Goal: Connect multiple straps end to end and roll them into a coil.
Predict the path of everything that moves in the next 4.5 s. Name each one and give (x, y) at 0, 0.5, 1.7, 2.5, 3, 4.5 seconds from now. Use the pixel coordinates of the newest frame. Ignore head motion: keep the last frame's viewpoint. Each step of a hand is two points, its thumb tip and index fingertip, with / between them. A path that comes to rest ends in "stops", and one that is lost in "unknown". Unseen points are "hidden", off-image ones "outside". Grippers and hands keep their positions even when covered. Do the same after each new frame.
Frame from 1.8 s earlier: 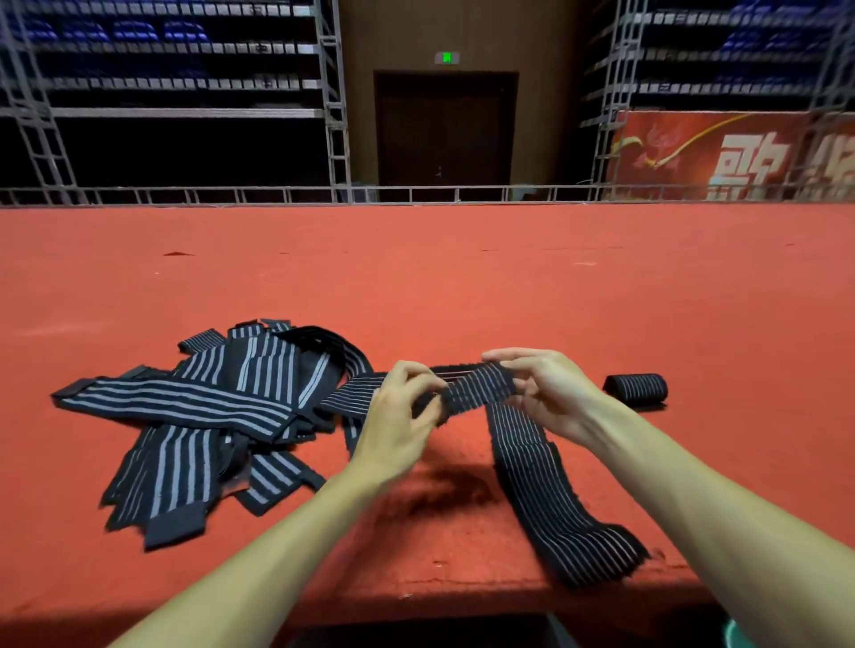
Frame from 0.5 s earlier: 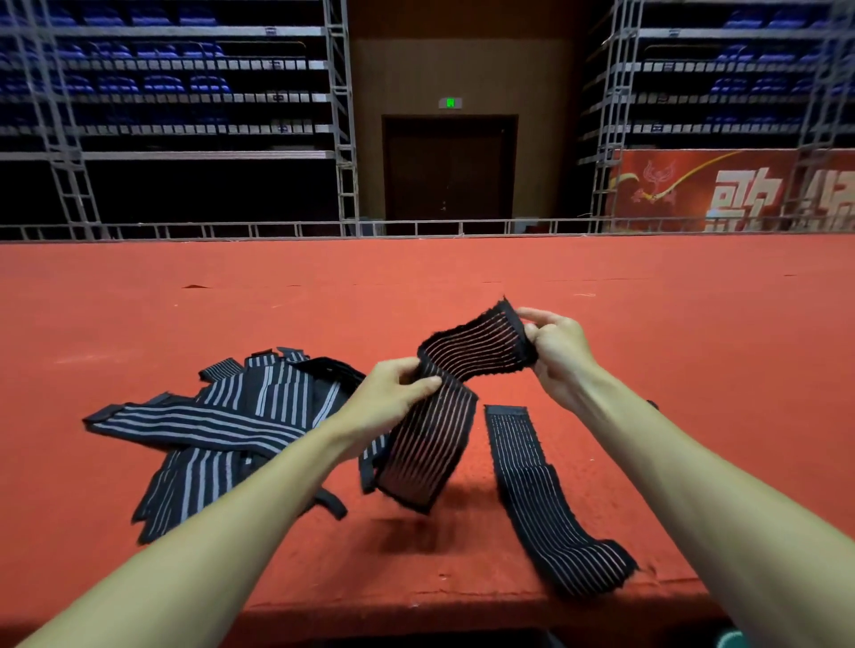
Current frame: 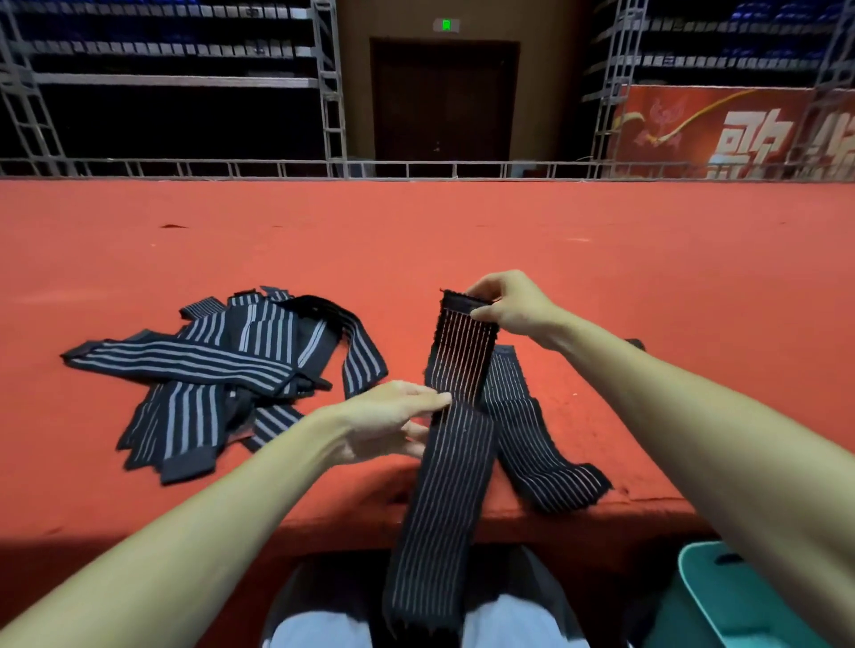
black strap with thin white stripes: (457, 441) (451, 431) (434, 466) (434, 466) (422, 448) (435, 437)
black strap with thin white stripes: (528, 441) (528, 441) (527, 392) (467, 447) (462, 425) (460, 388)
left hand: (454, 395)/(465, 419) (436, 375)/(445, 371) (513, 353)/(521, 348) (443, 378)/(439, 375) (432, 340)/(432, 336) (437, 296)/(447, 303)
right hand: (474, 317)/(464, 303) (452, 317)/(450, 308) (524, 255)/(528, 250) (473, 342)/(473, 340) (460, 343)/(464, 343) (455, 286)/(461, 278)

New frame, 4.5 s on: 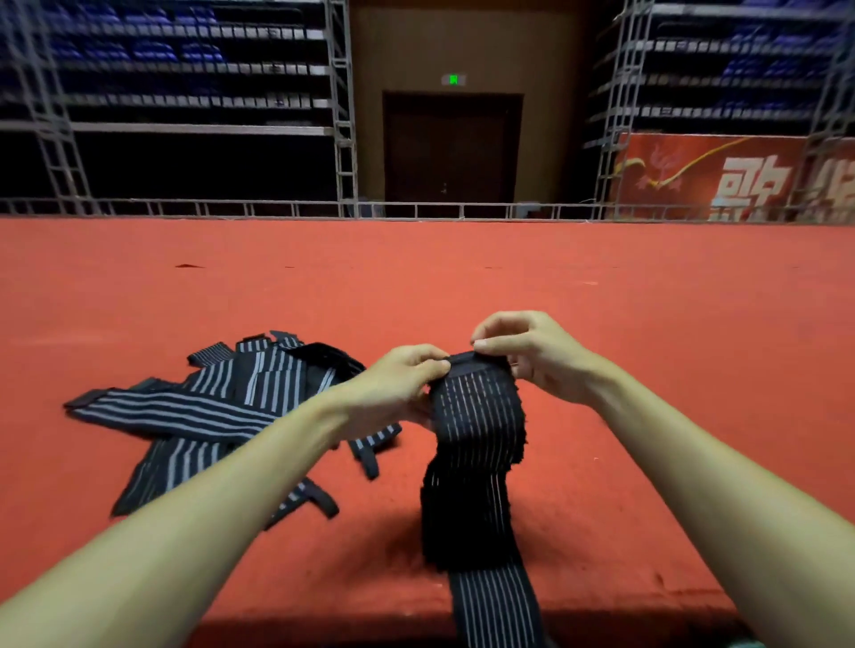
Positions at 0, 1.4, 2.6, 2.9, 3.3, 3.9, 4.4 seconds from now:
black strap with thin white stripes: (448, 514) (428, 522) (429, 505) (427, 501) (426, 493) (429, 486) (427, 480)
black strap with thin white stripes: (477, 468) (462, 510) (458, 493) (457, 490) (456, 483) (457, 476) (454, 471)
left hand: (451, 362)/(461, 370) (443, 415)/(446, 412) (442, 413)/(443, 408) (440, 413)/(446, 413) (438, 425)/(445, 412) (437, 412)/(442, 407) (440, 421)/(438, 394)
right hand: (470, 353)/(476, 345) (456, 411)/(451, 420) (451, 422)/(456, 412) (451, 426)/(456, 410) (452, 409)/(448, 413) (449, 423)/(450, 413) (449, 407)/(446, 414)

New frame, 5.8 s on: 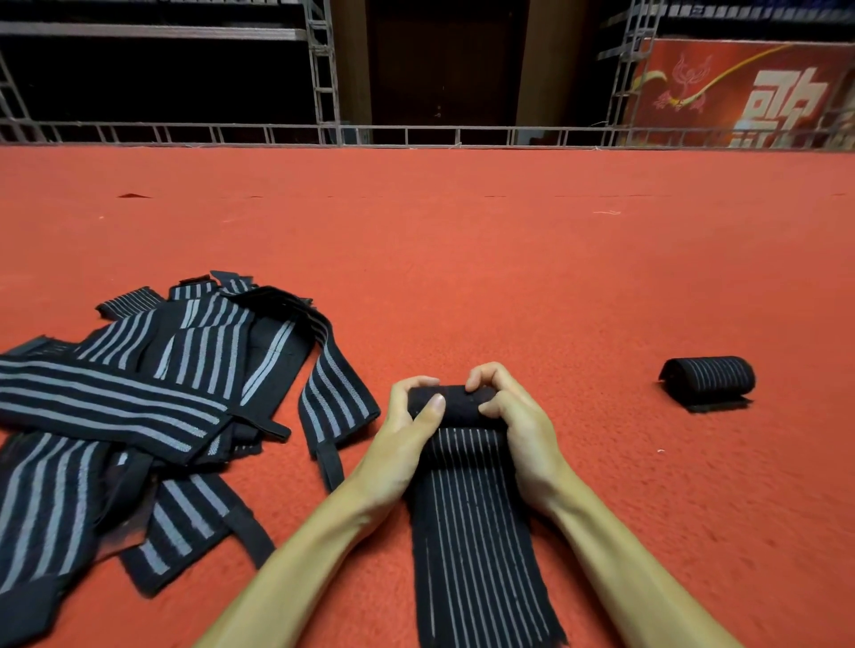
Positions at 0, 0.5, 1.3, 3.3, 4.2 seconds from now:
black strap with thin white stripes: (454, 421) (447, 422) (453, 414) (708, 418) (748, 410)
black strap with thin white stripes: (462, 434) (454, 435) (458, 425) (708, 418) (748, 410)
left hand: (452, 393)/(446, 380) (436, 435)/(443, 400) (461, 417)/(450, 388) (689, 428)/(667, 395) (675, 411)/(663, 381)
right hand: (483, 412)/(467, 397) (462, 371)/(452, 406) (461, 375)/(459, 388) (724, 422)/(720, 385) (770, 402)/(772, 369)

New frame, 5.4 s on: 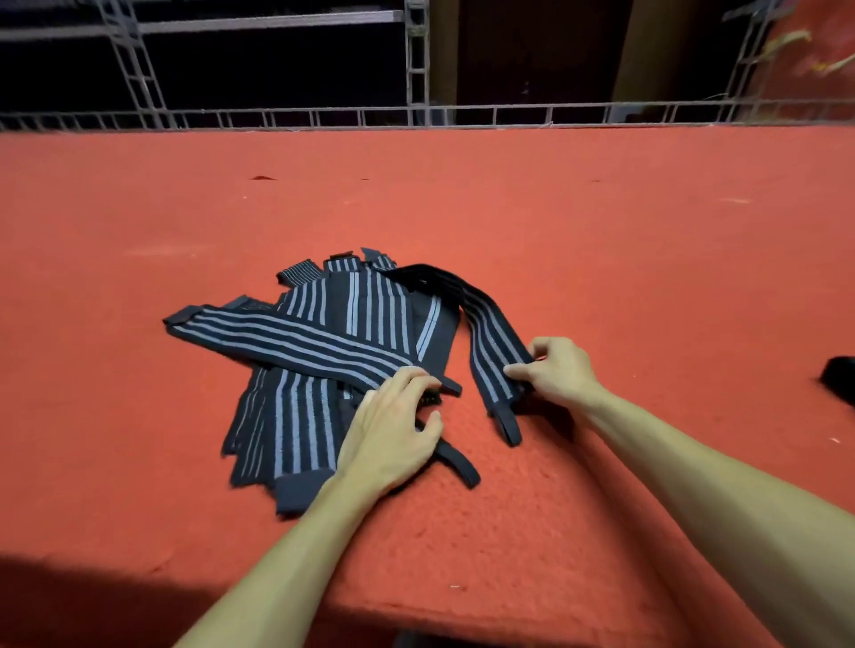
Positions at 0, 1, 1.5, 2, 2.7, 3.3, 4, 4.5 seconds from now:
black velcro strap with wide grey stripes: (478, 314) (648, 488) (579, 443) (631, 424) (661, 441) stops
black velcro strap with wide grey stripes: (297, 345) (297, 345) (297, 345) (297, 345) (297, 345) (297, 345) (298, 347) (413, 321)
left hand: (438, 408)/(444, 382) (630, 504)/(616, 450) (522, 410)/(528, 401) (594, 409)/(597, 447) (646, 440)/(634, 392) (447, 401)/(468, 397) (310, 377)/(316, 379) (407, 377)/(413, 379)
right hand: (504, 368)/(525, 375) (715, 461)/(703, 495) (538, 364)/(553, 356) (623, 312)/(623, 308) (636, 361)/(633, 350) (527, 365)/(520, 352) (356, 356)/(375, 331) (577, 279)/(559, 261)

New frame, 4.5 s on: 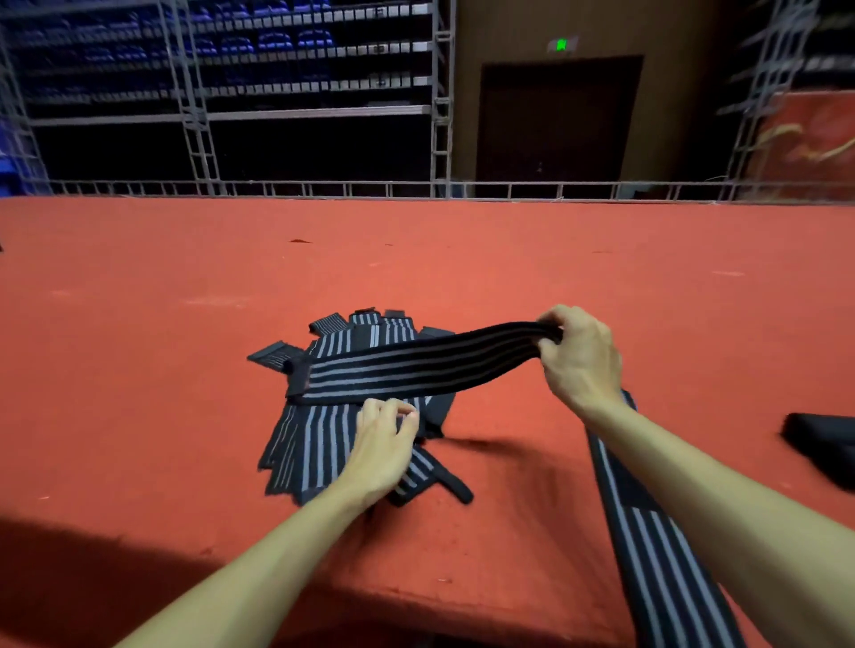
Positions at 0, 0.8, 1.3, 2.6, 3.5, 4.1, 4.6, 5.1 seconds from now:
black velcro strap with wide grey stripes: (421, 365) (510, 478) (446, 461) (576, 483) (542, 501) (544, 500) (549, 487) (586, 469)
left hand: (413, 408)/(418, 412) (500, 465)/(475, 434) (433, 468)/(428, 463) (583, 464)/(585, 470) (539, 378)/(525, 373) (534, 381)/(539, 375) (556, 356)/(558, 357) (600, 356)/(606, 366)
right hand: (548, 335)/(535, 321) (554, 488)/(575, 507) (399, 419)/(429, 436) (584, 371)/(584, 358) (562, 374)/(557, 377) (551, 387)/(548, 382) (582, 330)/(583, 335) (618, 348)/(622, 343)

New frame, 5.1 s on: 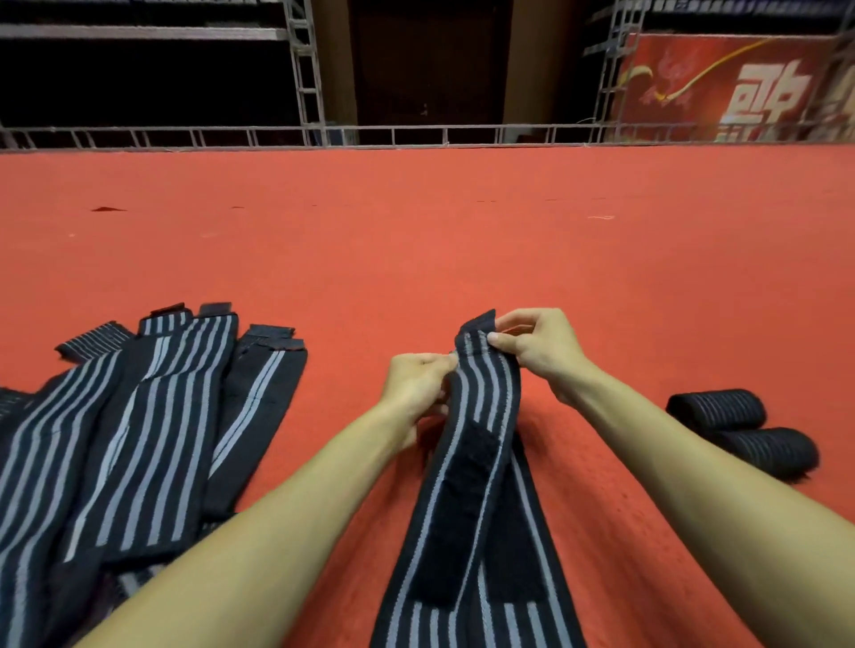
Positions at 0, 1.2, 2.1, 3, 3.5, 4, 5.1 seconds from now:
black velcro strap with wide grey stripes: (524, 541) (525, 544) hidden (472, 635) outside (477, 640) hidden
black velcro strap with wide grey stripes: (457, 508) (459, 513) outside (464, 561) (490, 620) (480, 609) (411, 647)
left hand: (462, 358)/(468, 372) (461, 358)/(456, 360) (429, 350)/(497, 481) (398, 355)/(418, 331) (403, 429)/(417, 411) (397, 432)/(412, 441) (362, 332)/(385, 312)
right hand: (486, 339)/(489, 333) (490, 354)/(491, 357) unknown

